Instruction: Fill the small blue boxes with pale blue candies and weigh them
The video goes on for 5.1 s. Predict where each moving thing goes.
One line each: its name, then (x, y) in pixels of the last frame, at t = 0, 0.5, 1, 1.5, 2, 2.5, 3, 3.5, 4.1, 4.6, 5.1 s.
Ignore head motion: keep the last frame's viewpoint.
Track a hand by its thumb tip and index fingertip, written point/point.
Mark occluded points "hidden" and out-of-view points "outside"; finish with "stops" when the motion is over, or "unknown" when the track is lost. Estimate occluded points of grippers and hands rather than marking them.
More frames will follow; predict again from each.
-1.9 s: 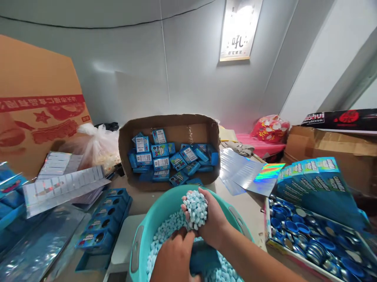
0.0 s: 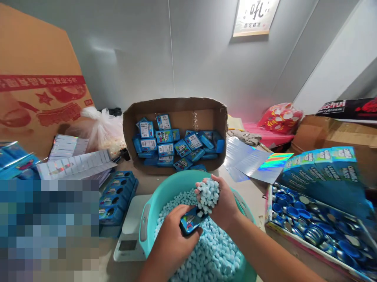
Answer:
small blue candy box: (192, 221) (192, 222) (192, 222) (191, 222) (192, 221) (190, 220) (190, 220) (187, 221) (189, 224) (189, 218) (179, 211)
handful of pale blue candies: (208, 193) (207, 196) (206, 196) (204, 198) (201, 203) (198, 205) (195, 212) (193, 213) hidden hidden hidden
left hand: (196, 229)/(196, 207) (197, 229)/(198, 207) (197, 230)/(198, 207) (195, 228)/(191, 207) (202, 228)/(202, 206) (201, 225)/(201, 206) (202, 226)/(203, 207) (191, 216)/(193, 204) (195, 215)/(191, 214) (198, 226)/(191, 200) (185, 212)/(178, 194)

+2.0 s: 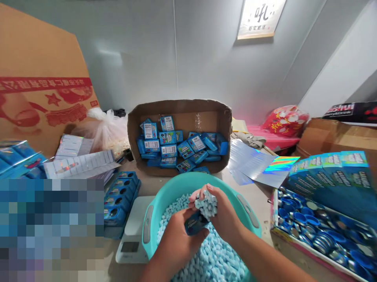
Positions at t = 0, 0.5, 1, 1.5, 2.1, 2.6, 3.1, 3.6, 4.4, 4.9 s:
small blue candy box: (196, 223) (195, 222) (195, 222) (191, 223) (193, 227) (193, 220) (183, 213) (186, 214) (192, 223) (193, 224)
handful of pale blue candies: (207, 205) (204, 207) (200, 214) (199, 215) hidden hidden hidden hidden hidden hidden
handful of pale blue candies: hidden hidden hidden hidden hidden hidden hidden (206, 236) (204, 205) (204, 207)
left hand: (207, 231)/(206, 209) (206, 228)/(206, 208) (206, 230)/(207, 209) (196, 218)/(197, 207) (199, 218)/(196, 216) (203, 229)/(195, 202) (190, 214)/(183, 195) (192, 220)/(189, 200) (200, 232)/(205, 206) (199, 231)/(206, 210)
right hand: (206, 186)/(204, 200) (203, 188)/(200, 197) (202, 185)/(205, 203) (209, 183)/(197, 206) (202, 208)/(204, 214) (208, 195)/(207, 211) (202, 274)/(192, 232) (203, 245)/(197, 244) (199, 195)/(198, 196) (201, 193)/(199, 197)

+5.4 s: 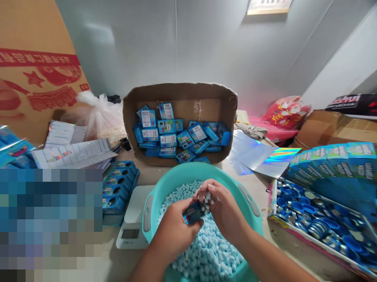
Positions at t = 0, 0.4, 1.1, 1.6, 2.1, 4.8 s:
small blue candy box: (194, 212) (194, 212) (191, 207) (186, 205) (186, 206) (136, 188)
left hand: (202, 222)/(207, 207) (202, 220)/(206, 205) (199, 213)/(199, 199) (197, 208)/(192, 188) (197, 209)/(193, 189) (138, 186)/(136, 168)
right hand: (207, 185)/(204, 193) (208, 189)/(203, 199) (216, 197)/(191, 190) (205, 191)/(199, 189) (200, 195)/(198, 196) unknown

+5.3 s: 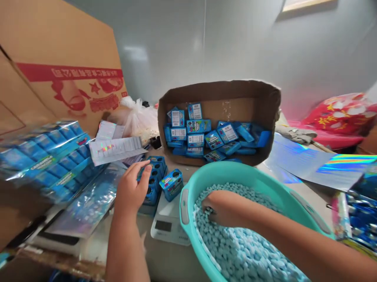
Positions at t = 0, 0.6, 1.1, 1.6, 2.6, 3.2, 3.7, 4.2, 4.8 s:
small blue candy box: (172, 185) (172, 185) (172, 184) (182, 178) (188, 174) (191, 181) (189, 183) (186, 186) (185, 183)
left hand: (151, 167)/(152, 163) (155, 174)/(157, 172) (174, 189)/(170, 170) (179, 188)/(191, 181) (177, 180)/(185, 169) (182, 184)/(191, 184) (182, 184)/(188, 187) (171, 190)/(179, 191) (175, 189)/(182, 188)
right hand: (214, 216)/(206, 215) (208, 198)/(205, 202) (206, 189)/(202, 185) (206, 171)/(201, 174) (203, 174)/(197, 179) (205, 169)/(200, 172) (206, 173)/(198, 177) (206, 172)/(197, 177) (205, 173)/(194, 183)

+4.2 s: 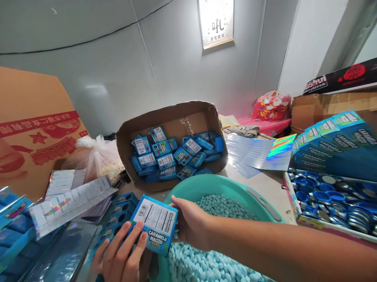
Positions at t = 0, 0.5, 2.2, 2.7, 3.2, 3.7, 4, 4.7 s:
small blue candy box: (154, 224) (152, 221) (166, 200) (166, 203) (158, 217) (131, 209) (125, 217) (141, 223)
left hand: (135, 237)/(143, 235) (140, 234)/(146, 231) (149, 219)/(136, 207) (151, 222)/(136, 209) (153, 232)/(150, 219) (141, 213)/(129, 214) (129, 217)/(119, 214) (144, 222)/(135, 207)
right hand: (173, 198)/(162, 210) (172, 199)/(159, 218) (179, 182)/(166, 195) (181, 182)/(163, 192) (175, 189)/(162, 206) (165, 215)/(176, 229) (185, 269)/(180, 253) (187, 272)/(186, 258)

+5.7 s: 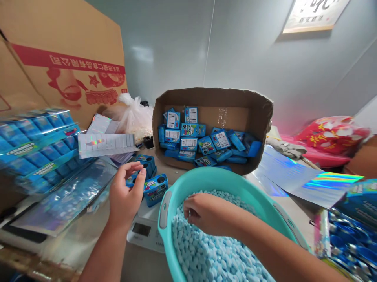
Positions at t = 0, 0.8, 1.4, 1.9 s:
small blue candy box: (156, 190) (158, 185) (118, 215) (129, 205)
left hand: (144, 170)/(140, 165) (171, 187)/(164, 177) (122, 212)/(120, 207) (132, 202)/(139, 183)

